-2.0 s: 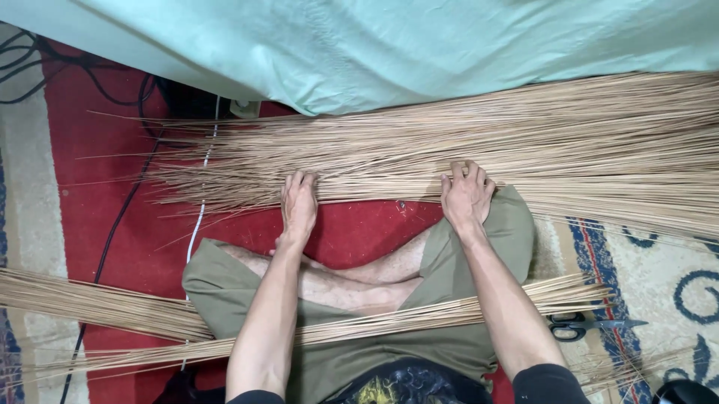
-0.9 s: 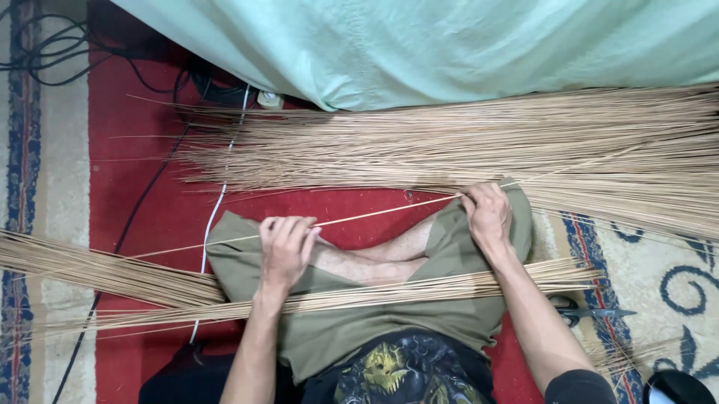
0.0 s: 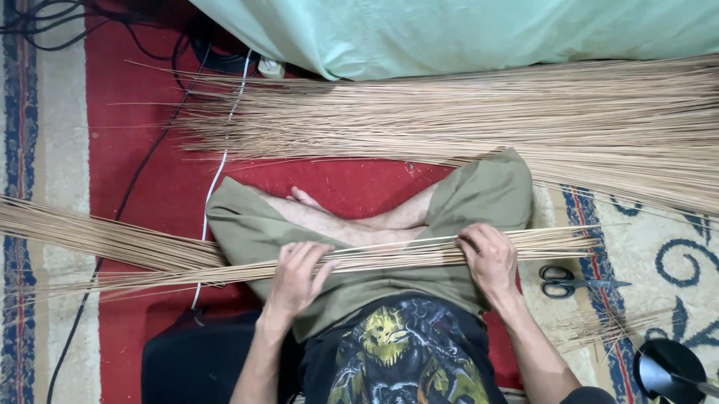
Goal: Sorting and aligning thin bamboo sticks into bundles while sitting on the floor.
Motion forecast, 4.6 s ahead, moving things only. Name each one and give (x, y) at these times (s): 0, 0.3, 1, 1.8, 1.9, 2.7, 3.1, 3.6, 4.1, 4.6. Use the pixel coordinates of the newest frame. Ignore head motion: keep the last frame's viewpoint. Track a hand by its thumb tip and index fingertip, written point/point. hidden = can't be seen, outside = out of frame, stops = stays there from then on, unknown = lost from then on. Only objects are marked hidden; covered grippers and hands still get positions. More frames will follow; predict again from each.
thin bamboo stick: hidden hidden hidden hidden hidden hidden hidden (412, 167) (358, 220) (368, 249)
left hand: (336, 262)/(335, 251) (341, 262)/(347, 258) (352, 261)/(353, 251) (410, 149)/(412, 123) (410, 151)/(411, 126) (424, 161)/(419, 136) (411, 145)/(409, 142) (393, 170)/(394, 166) (314, 233)/(311, 225) (333, 255)/(335, 250)
right hand: (457, 238)/(458, 236) (436, 252)/(437, 251) (436, 248)/(438, 243) (479, 132)/(474, 126) (478, 133)/(475, 126) (472, 144)/(471, 141) (478, 144)/(477, 142) (487, 169)/(487, 165) (477, 214)/(471, 211) (426, 245)/(425, 242)

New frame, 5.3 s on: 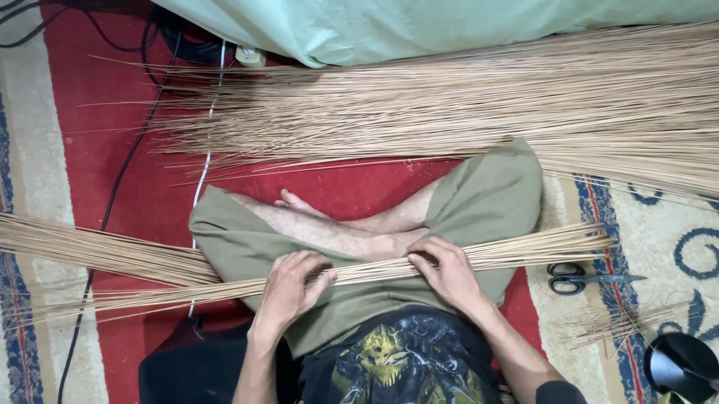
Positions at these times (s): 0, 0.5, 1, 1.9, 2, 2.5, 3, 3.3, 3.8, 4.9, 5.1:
thin bamboo stick: hidden hidden hidden (359, 220) (359, 232) (354, 256) hidden hidden hidden hidden hidden
left hand: (332, 276)/(331, 265) (371, 155)/(369, 145) (367, 147)/(364, 141) (317, 234)/(314, 222) (338, 246)/(339, 233) (293, 273)/(295, 263) (327, 271)/(320, 252) (339, 240)/(330, 231) (388, 144)/(387, 138) (378, 155)/(381, 150) (374, 165)/(376, 161)
right hand: (411, 258)/(406, 254) (458, 144)/(455, 142) (457, 136)/(458, 137) (463, 209)/(466, 206) (442, 222)/(445, 220) (418, 252)/(421, 244) (401, 260)/(403, 255) (422, 223)/(422, 218) (462, 136)/(462, 129) (462, 150)/(461, 147) (465, 153)/(464, 149)

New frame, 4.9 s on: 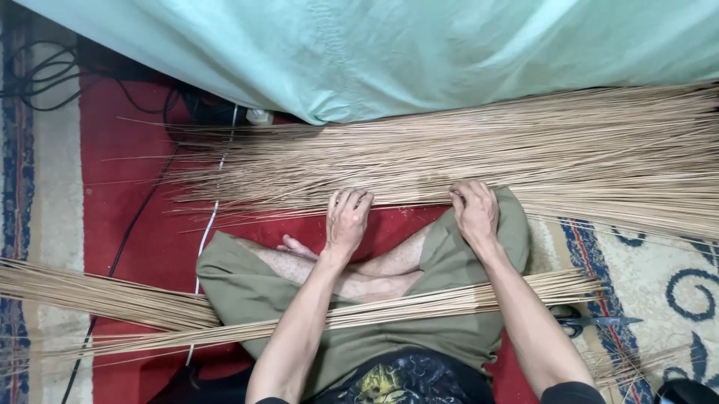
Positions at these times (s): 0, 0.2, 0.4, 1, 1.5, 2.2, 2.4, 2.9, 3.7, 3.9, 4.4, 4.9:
thin bamboo stick: hidden (399, 208) (384, 216) (339, 278) (352, 299) hidden hidden hidden hidden hidden hidden hidden
thin bamboo stick: hidden hidden hidden hidden hidden hidden hidden hidden (439, 202) (419, 201) (370, 227) (335, 289)
left hand: (371, 200)/(374, 195) (367, 210)/(369, 206) (343, 230)/(346, 224) (313, 295)/(309, 283) (317, 308)/(321, 303) (320, 288)/(319, 287) (358, 227)/(355, 226) (370, 191)/(369, 184) (375, 200)/(377, 193) (355, 217)/(354, 211) (299, 255)/(297, 243) (315, 300)/(326, 292)
right hand: (450, 195)/(449, 192) (453, 198)/(451, 194) (459, 203)/(457, 200) (450, 254)/(447, 254) (414, 292)/(413, 291) (416, 282)/(415, 277) (437, 221)/(436, 214) (444, 175)/(442, 172) (445, 189)/(443, 185) (463, 196)/(459, 191) (467, 205)/(463, 202) (422, 274)/(420, 269)

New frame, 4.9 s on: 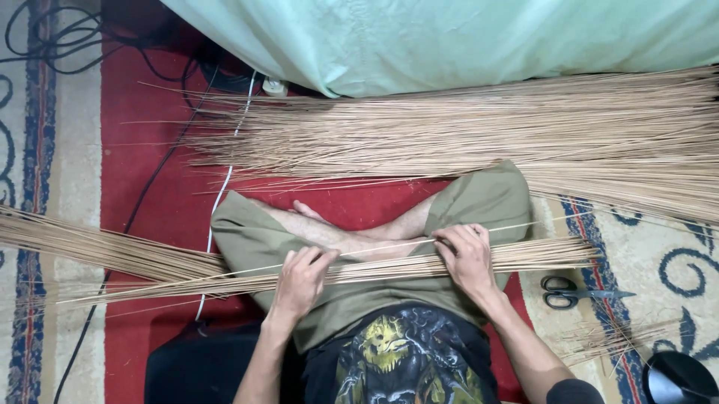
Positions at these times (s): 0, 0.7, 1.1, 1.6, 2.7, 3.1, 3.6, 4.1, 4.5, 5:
left hand: (329, 262)/(340, 255) (331, 269)/(334, 257) (374, 200)/(378, 180) (378, 178)/(385, 175) (344, 265)/(354, 244) (326, 277)/(336, 263) (365, 239)/(365, 225) (373, 183)/(369, 161) (367, 161)/(363, 153) (362, 163)/(359, 160)
right hand: (433, 242)/(431, 236) (432, 252)/(433, 243) (455, 179)/(457, 170) (462, 173)/(462, 169) (437, 242)/(437, 237) (428, 259)/(430, 254) (445, 213)/(447, 207) (446, 169)/(447, 164) (447, 163)/(448, 163) (452, 159)/(453, 158)

